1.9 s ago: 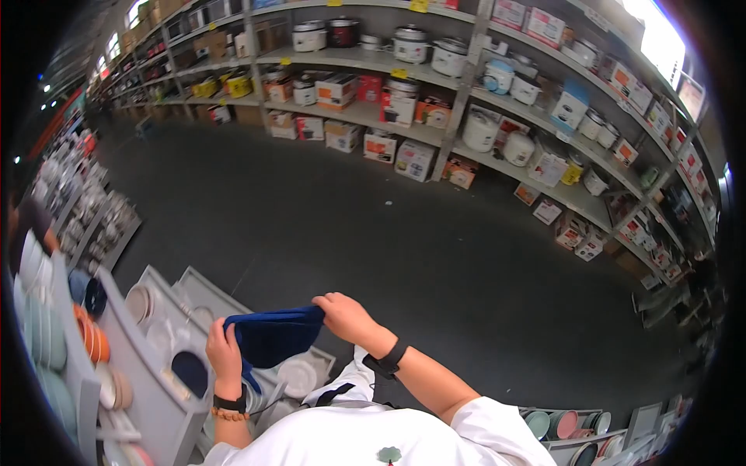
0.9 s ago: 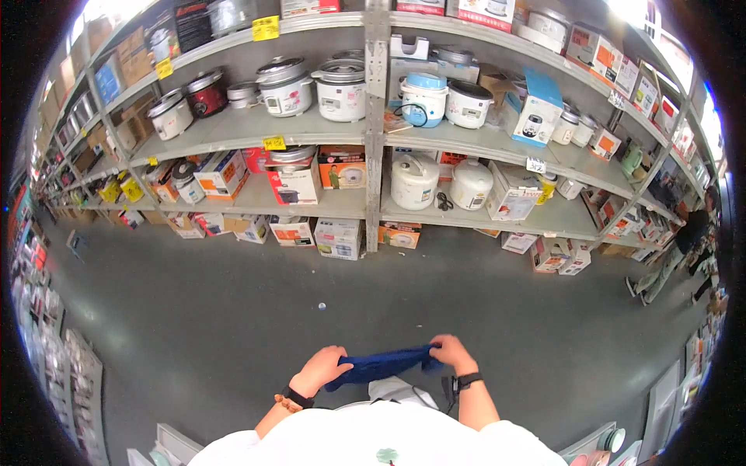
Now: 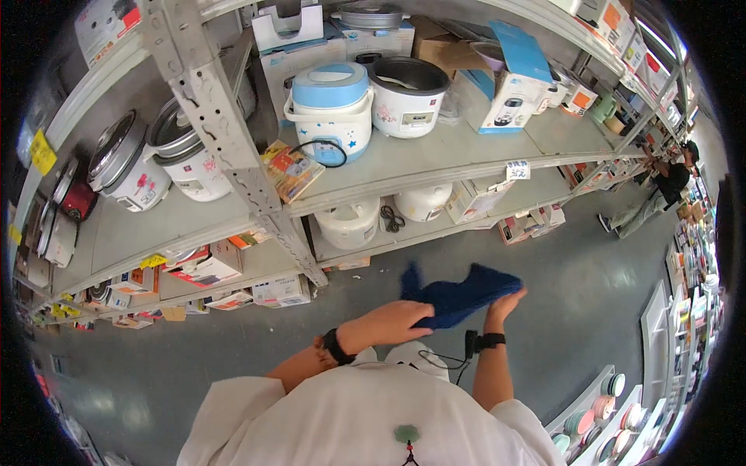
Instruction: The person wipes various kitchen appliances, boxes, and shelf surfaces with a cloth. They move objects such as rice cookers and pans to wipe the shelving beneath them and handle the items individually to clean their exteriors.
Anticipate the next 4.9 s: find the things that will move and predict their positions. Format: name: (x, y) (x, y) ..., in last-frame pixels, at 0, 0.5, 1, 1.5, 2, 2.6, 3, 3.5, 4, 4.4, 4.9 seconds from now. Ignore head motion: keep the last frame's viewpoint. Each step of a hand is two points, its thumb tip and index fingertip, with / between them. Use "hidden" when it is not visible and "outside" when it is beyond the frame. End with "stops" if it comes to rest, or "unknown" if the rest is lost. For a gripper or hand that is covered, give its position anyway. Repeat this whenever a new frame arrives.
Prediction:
dark blue cloth: (458, 296) (418, 180) (345, 186) (330, 115) (334, 114) (332, 103) (342, 103) (339, 127) (352, 135) (336, 140) (349, 162)
left hand: (430, 333)/(428, 318) (370, 223)/(364, 218) (293, 185)/(286, 181) (312, 81)/(308, 65) (309, 82)/(307, 72) (310, 89)/(301, 82) (339, 116)/(331, 93) (334, 139)/(314, 123) (269, 122)/(252, 101) (297, 124)/(287, 107) (324, 178)/(315, 153)
right hand: (515, 284)/(516, 279) (439, 155)/(455, 142) (380, 183)/(377, 178) (314, 79)/(312, 70) (318, 82)/(317, 68) (329, 72)/(330, 67) (353, 98)/(346, 76) (339, 138)/(326, 116) (411, 94)/(412, 86) (357, 107)/(365, 90) (363, 153)/(365, 142)

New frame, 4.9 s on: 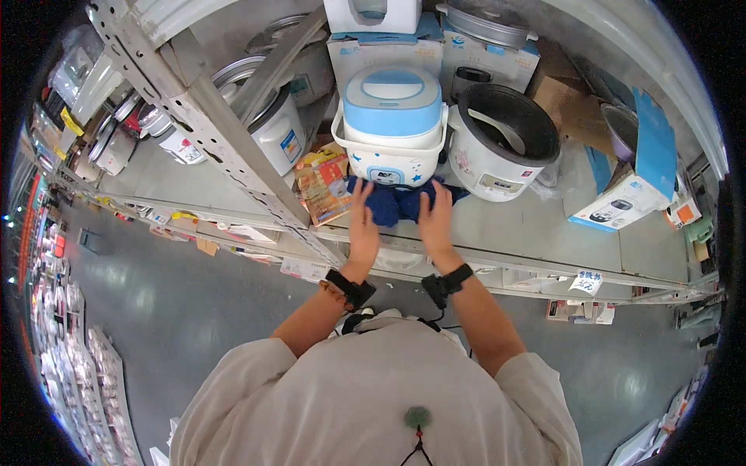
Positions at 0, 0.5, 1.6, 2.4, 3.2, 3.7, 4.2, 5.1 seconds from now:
dark blue cloth: (402, 202) (395, 192) (418, 232) (487, 241) (484, 241) (442, 230) (407, 216) (411, 213)
orange printed booklet: (325, 184) (325, 184) (325, 184) (327, 213) (507, 125) stops
left hand: (365, 211)/(363, 180) (369, 178)/(353, 156) (357, 229)/(342, 201) (282, 247)/(292, 224) (389, 190)/(398, 170) (397, 252)/(406, 240) (375, 228)/(376, 211) (371, 230)/(369, 211)
right hand: (425, 194)/(433, 181) (422, 169)/(442, 150) (469, 228)/(468, 210) (537, 232)/(543, 216) (507, 229)/(522, 218) (423, 220)/(437, 203) (446, 96)/(471, 91) (539, 167)/(548, 167)

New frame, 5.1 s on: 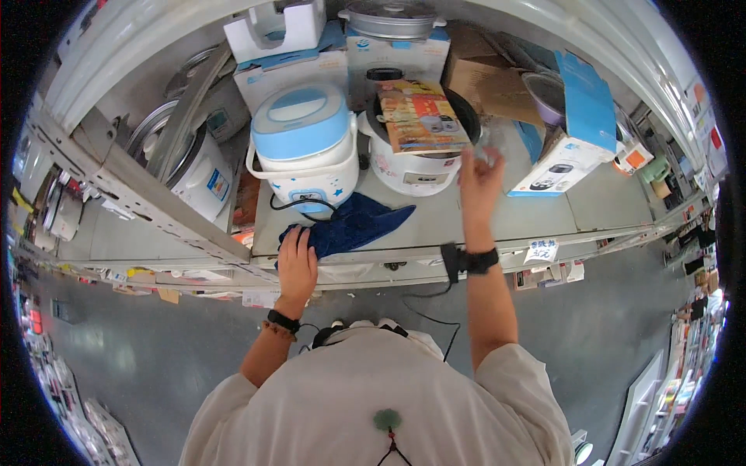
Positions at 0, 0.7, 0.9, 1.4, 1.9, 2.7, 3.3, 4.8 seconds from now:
dark blue cloth: (347, 225) (409, 228) (474, 224) (376, 243) (489, 243) (415, 244) (580, 146) (579, 195)
left hand: (312, 249)/(306, 231) (388, 256)/(379, 232) (438, 241)/(435, 221) (332, 262)/(330, 245) (472, 261)/(469, 230) (388, 232)/(382, 230) (570, 150)/(578, 130) (540, 198)/(531, 196)
right hand: (468, 153)/(477, 151) (428, 236)/(434, 221) (510, 225)/(520, 223) (377, 252)/(384, 230) (516, 236)/(529, 228) (445, 232)/(445, 231) (582, 135)/(591, 119) (598, 179)/(621, 169)

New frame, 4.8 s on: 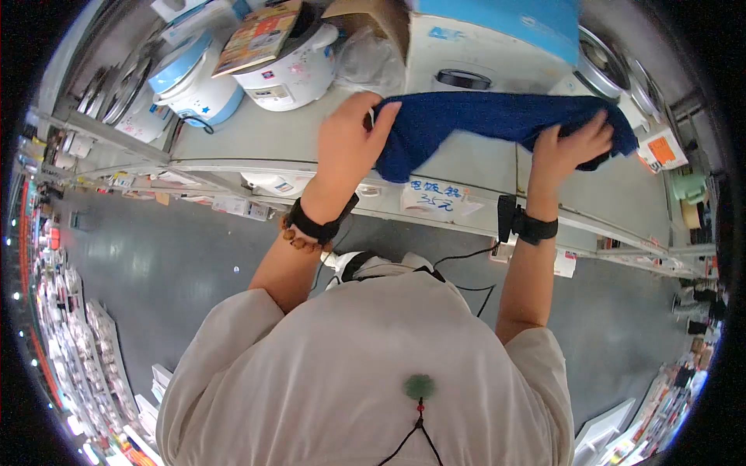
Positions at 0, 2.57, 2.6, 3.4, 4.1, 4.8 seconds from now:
dark blue cloth: (490, 120) (555, 172) (554, 171) (600, 197) (578, 173) (552, 178)
left hand: (392, 110)/(380, 107) (521, 207)/(526, 179) (524, 205)/(528, 177) (569, 230)/(577, 206) (550, 207)/(550, 183) (502, 174)/(499, 151)
right hand: (554, 114)/(599, 109) (569, 152)/(581, 151) (564, 151)/(576, 149) (614, 179)/(629, 180) (593, 156)/(595, 146) (570, 191)/(571, 175)

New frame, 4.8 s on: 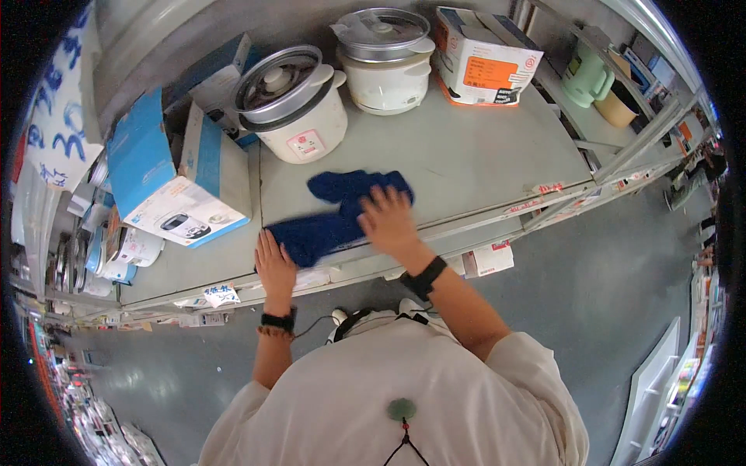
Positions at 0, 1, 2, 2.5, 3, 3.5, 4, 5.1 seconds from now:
dark blue cloth: (338, 218) (364, 214) (360, 213) (370, 207) (370, 208) (375, 206) (364, 212) (372, 207)
white rice cooker with pink label: (294, 107) (294, 107) (297, 70) (312, 93) stops
cream rice cooker with blue label: (385, 63) (385, 63) (385, 63) (383, 90) (400, 71) (407, 61) (382, 78) (405, 68)
left hand: (281, 246)/(267, 230) (307, 181)/(261, 155) (318, 98)/(276, 93) (375, 243)/(361, 205) (367, 233)/(355, 210) (368, 227)/(358, 206) (361, 233)/(348, 214) (364, 231)/(353, 210)
right hand: (363, 218)/(366, 198) (354, 219)/(360, 191) (352, 222)/(358, 195) (375, 94)/(420, 75) (416, 83)/(430, 57) (414, 74)/(429, 55) (421, 58)/(412, 68) (362, 69)/(360, 69)

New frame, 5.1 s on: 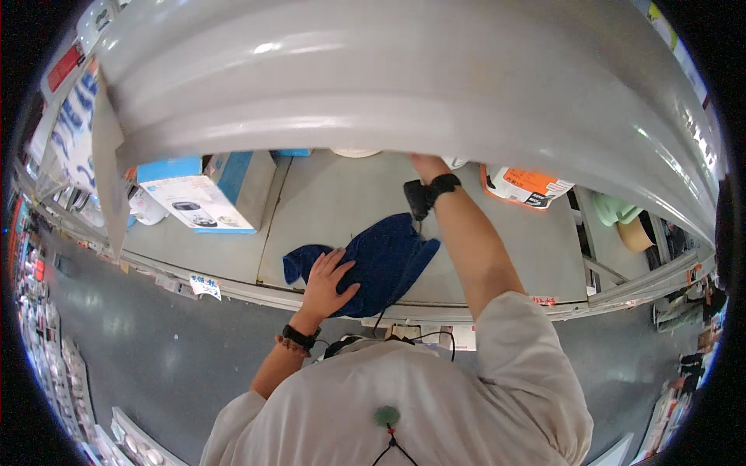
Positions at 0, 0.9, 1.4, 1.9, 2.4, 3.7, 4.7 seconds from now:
dark blue cloth: (371, 266) (365, 264) (367, 264) (369, 267) (368, 264) (412, 217) (282, 273)
cream rice cooker with blue label: (448, 158) (438, 150) (432, 144) stops
small white and orange box: (527, 185) (533, 197) (531, 171) (543, 183) (529, 166) stops
left hand: (356, 285)/(353, 262) (348, 285)/(346, 263) (349, 283)/(345, 262) (352, 284)/(348, 263) (352, 283)/(348, 262) (399, 284)/(397, 258) (287, 300)/(276, 280)
right hand: (409, 128)/(407, 125) (490, 161)/(521, 145) (506, 160)/(534, 147) (475, 125)/(495, 115) (457, 142)/(480, 125) (442, 151)/(445, 140) (266, 259)/(262, 250)

